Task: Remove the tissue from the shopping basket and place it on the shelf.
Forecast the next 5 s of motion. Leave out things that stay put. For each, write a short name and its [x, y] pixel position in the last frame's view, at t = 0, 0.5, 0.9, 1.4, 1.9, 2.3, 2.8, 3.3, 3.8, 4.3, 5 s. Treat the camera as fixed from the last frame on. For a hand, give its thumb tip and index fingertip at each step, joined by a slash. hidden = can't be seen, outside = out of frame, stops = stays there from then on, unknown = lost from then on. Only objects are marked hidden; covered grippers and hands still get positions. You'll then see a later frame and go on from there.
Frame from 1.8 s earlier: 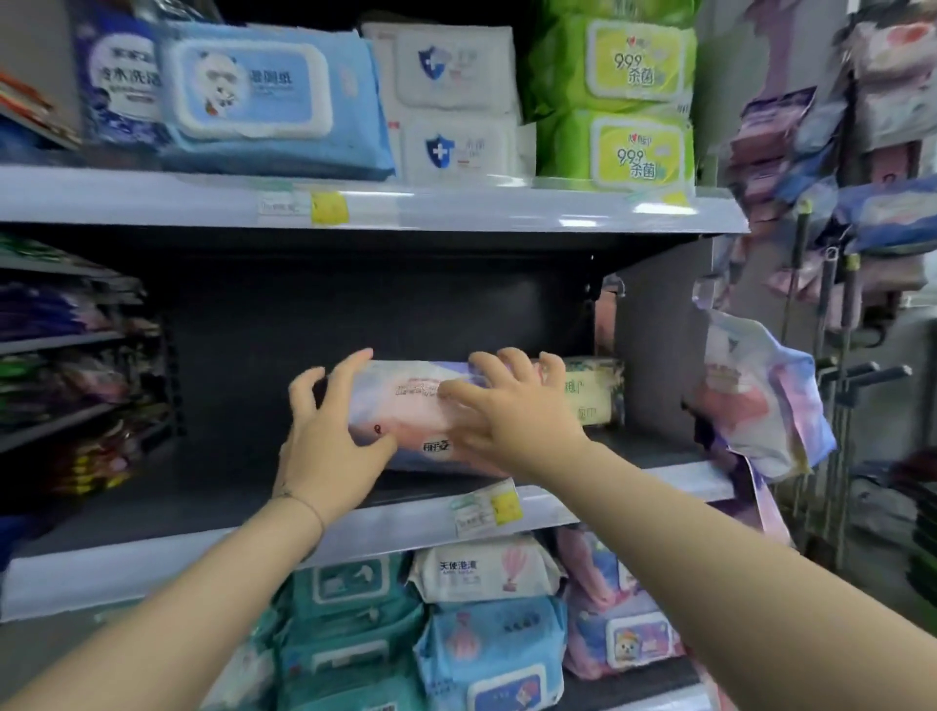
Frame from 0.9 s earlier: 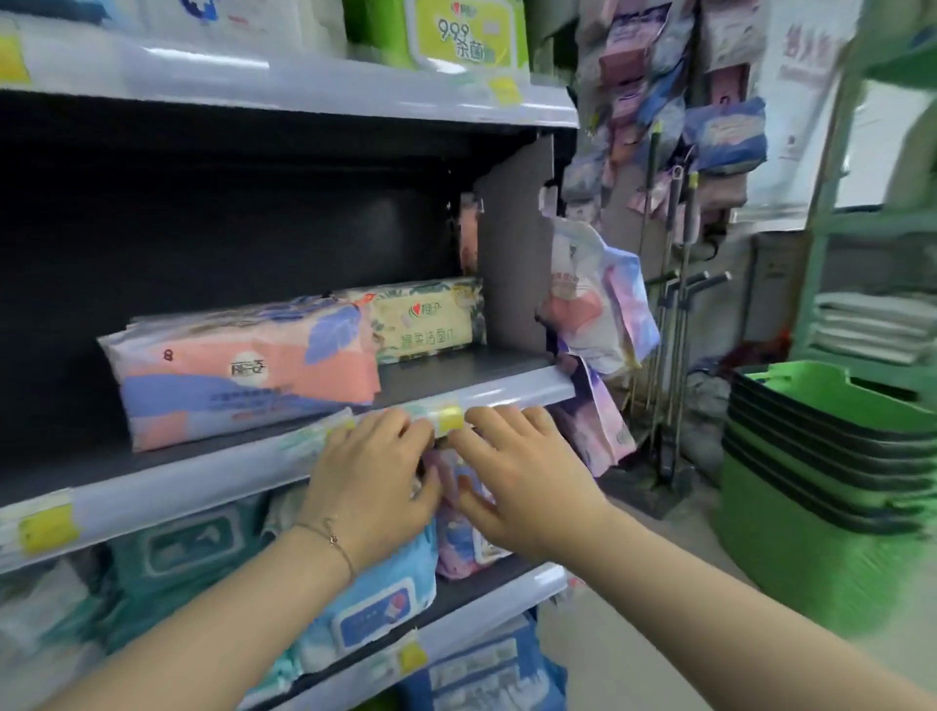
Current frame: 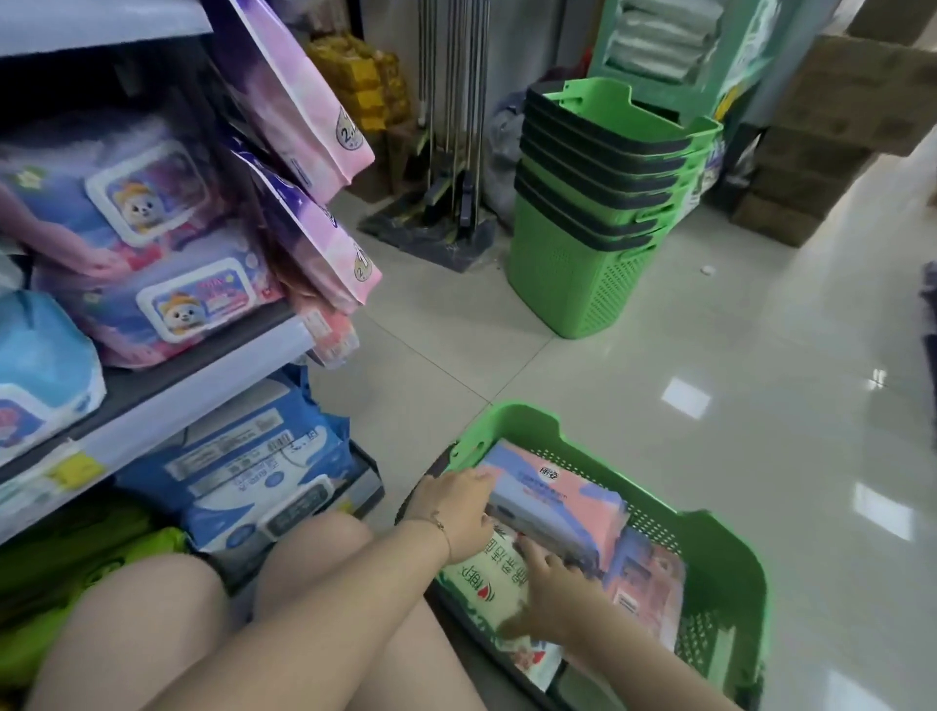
pale green leaf-print tissue pack: [490, 586] [504, 577] [538, 492] [386, 357] hidden hidden hidden outside outside outside outside
left hand: [487, 504]/[495, 475] [482, 504]/[485, 477] [463, 418]/[437, 437] [331, 275]/[284, 288] outside unknown
right hand: [498, 632]/[520, 532] [500, 607]/[524, 529] [528, 489]/[560, 449] [442, 366]/[463, 332] [47, 86]/outside outside outside outside outside [329, 194]/[349, 157] [562, 538]/[561, 512]

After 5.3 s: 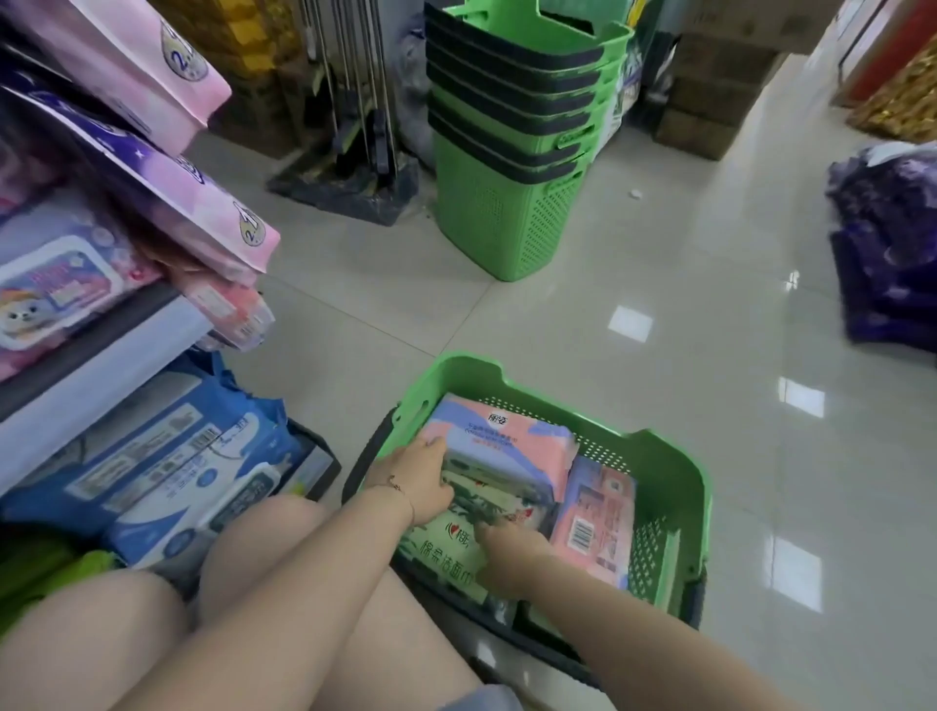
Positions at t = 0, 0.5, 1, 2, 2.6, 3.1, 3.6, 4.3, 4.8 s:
pale green leaf-print tissue pack: [451, 554] [451, 554] [462, 538] outside hidden hidden hidden hidden hidden
left hand: [446, 479]/[446, 451] [449, 471]/[446, 454] [429, 464]/[431, 437] outside unknown
right hand: [486, 565]/[487, 536] [485, 579]/[481, 529] [453, 540]/[460, 485] [220, 302]/[50, 83] unknown

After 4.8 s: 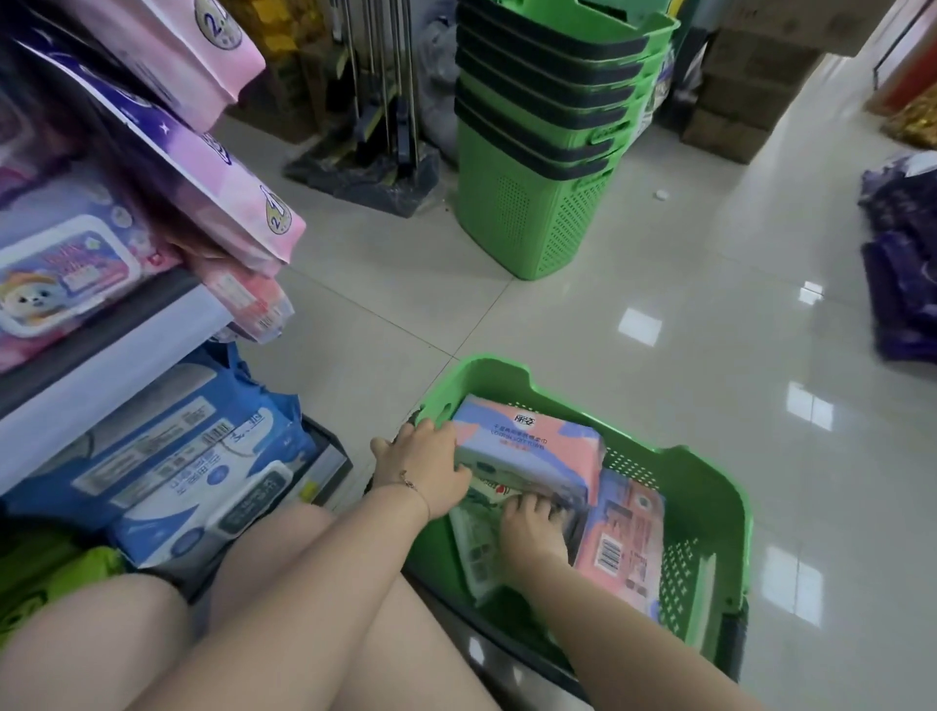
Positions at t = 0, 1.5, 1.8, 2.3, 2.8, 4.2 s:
pale green leaf-print tissue pack: [505, 495] [480, 533] [496, 507] [373, 284] outside hidden
left hand: [462, 455]/[458, 437] [468, 483]/[464, 458] [442, 481]/[429, 402] [356, 436]/[274, 208] unknown
right hand: [509, 542]/[522, 500] [500, 544]/[512, 492] [490, 502]/[495, 419] [481, 345]/[340, 86] unknown

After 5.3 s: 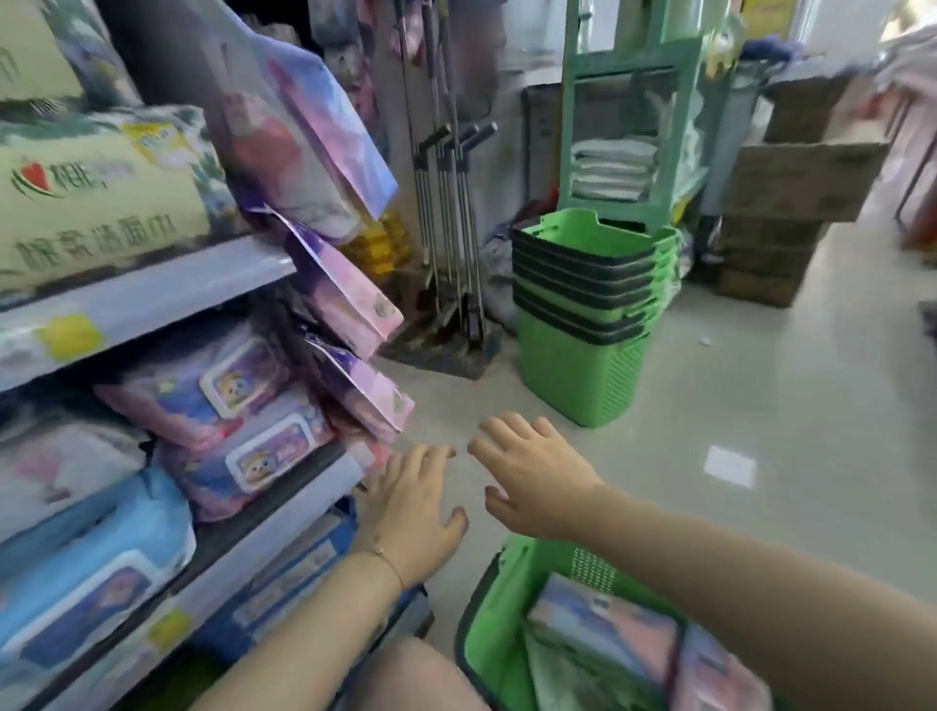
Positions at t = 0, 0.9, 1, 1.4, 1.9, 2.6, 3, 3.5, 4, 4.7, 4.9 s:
pale green leaf-print tissue pack: [571, 683] [571, 683] [571, 683] [560, 680] [556, 686] [544, 691] [568, 658] [539, 538] [395, 388] [36, 132] outside
left hand: [469, 500]/[455, 445] [524, 612]/[513, 574] [526, 605]/[514, 572] [539, 601]/[530, 571] [546, 598]/[535, 571] [532, 612]/[521, 580] outside/[552, 603] [529, 551]/[482, 442] [370, 357]/[291, 313] outside unknown
right hand: [496, 501]/[487, 462] outside/[589, 702] [583, 706]/[612, 705] [577, 707]/outside outside [557, 681]/[568, 704] [577, 620]/[590, 644] [572, 445]/[573, 459] [450, 498]/[453, 336] outside/[196, 82] outside/[99, 0]

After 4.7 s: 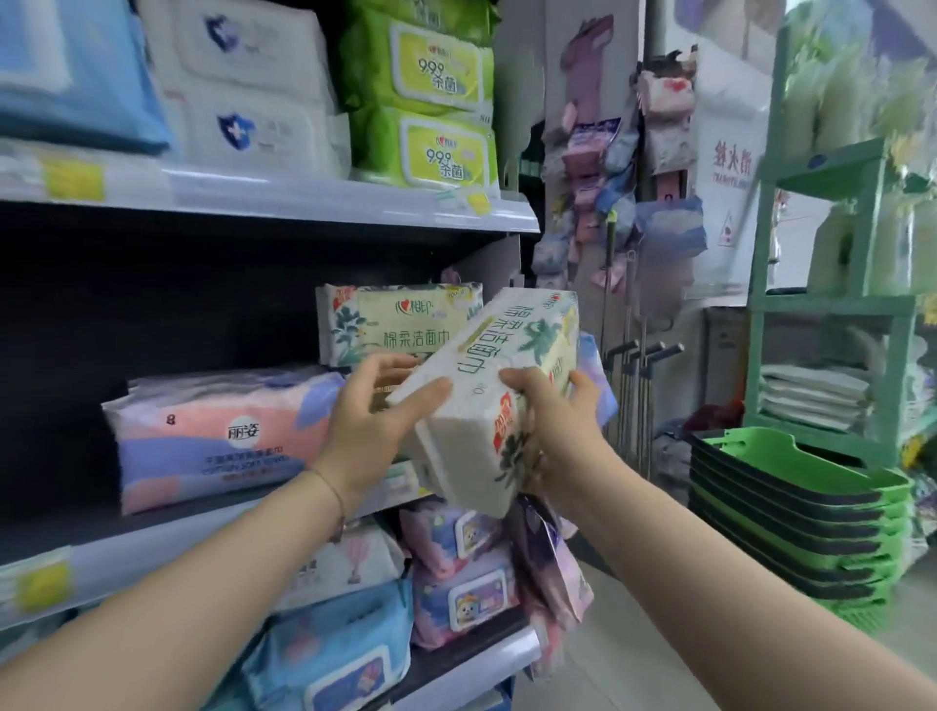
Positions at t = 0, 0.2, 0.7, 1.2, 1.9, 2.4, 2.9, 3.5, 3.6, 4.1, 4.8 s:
pale green leaf-print tissue pack: [490, 393] [451, 345] [414, 319] [420, 328] stops
pink and blue tissue pack: outside outside outside outside outside outside outside [661, 681] [642, 654] [559, 560] [560, 491]
left hand: [449, 388]/[428, 363] [420, 375]/[363, 320] [388, 334]/[341, 298] [466, 439]/[473, 409] outside outside outside [623, 642]/[598, 655] [609, 609]/[599, 633] [576, 632]/[511, 510] [565, 630]/[500, 448]
right hand: [502, 375]/[553, 370] [452, 305]/[521, 334] [432, 327]/[461, 335] [519, 426]/[511, 419] outside outside outside outside/[680, 624] [652, 699]/[676, 604] [587, 618]/[576, 573] [527, 535]/[574, 438]

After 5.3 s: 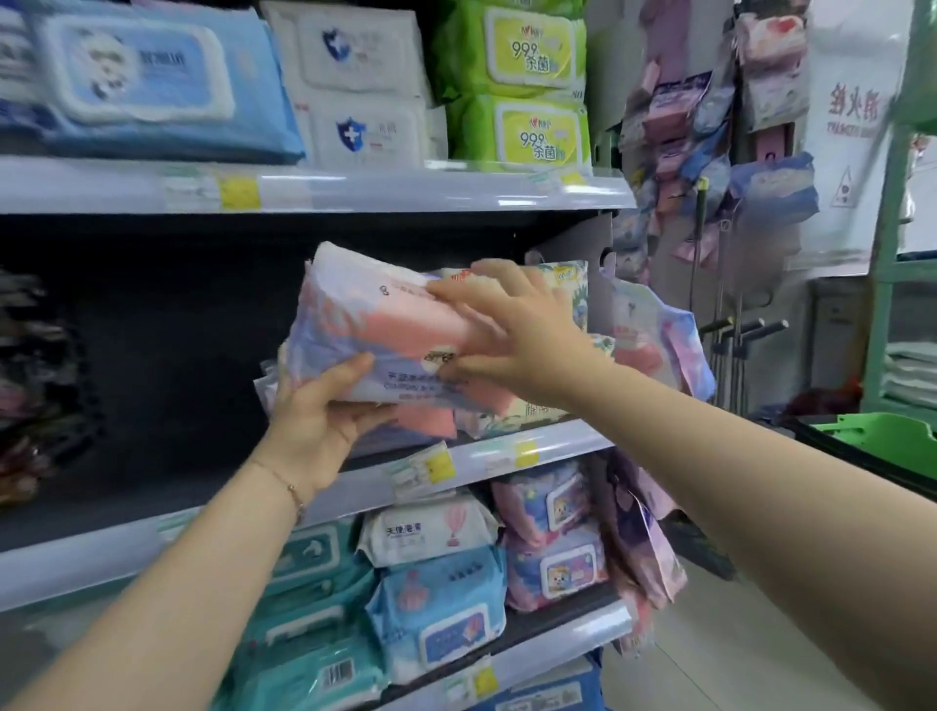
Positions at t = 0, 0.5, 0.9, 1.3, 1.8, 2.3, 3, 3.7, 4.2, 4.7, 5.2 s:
pink and blue tissue pack: [403, 337] [334, 329] [343, 328] stops
pink and blue tissue pack: outside outside outside outside outside outside outside outside [788, 619] [705, 482] [513, 381]
left hand: [381, 359]/[369, 334] [316, 342]/[246, 318] [363, 388]/[342, 342] [576, 536]/[563, 506] outside/[785, 708] outside outside outside outside/[736, 636] [671, 575]/[614, 469] [470, 464]/[456, 366]
right hand: [441, 361]/[426, 278] [412, 382]/[388, 337] [458, 432]/[441, 396] [611, 537]/[602, 509] outside/[834, 709] outside outside outside [830, 613]/[817, 590] [770, 486]/[806, 437] [582, 381]/[590, 346]

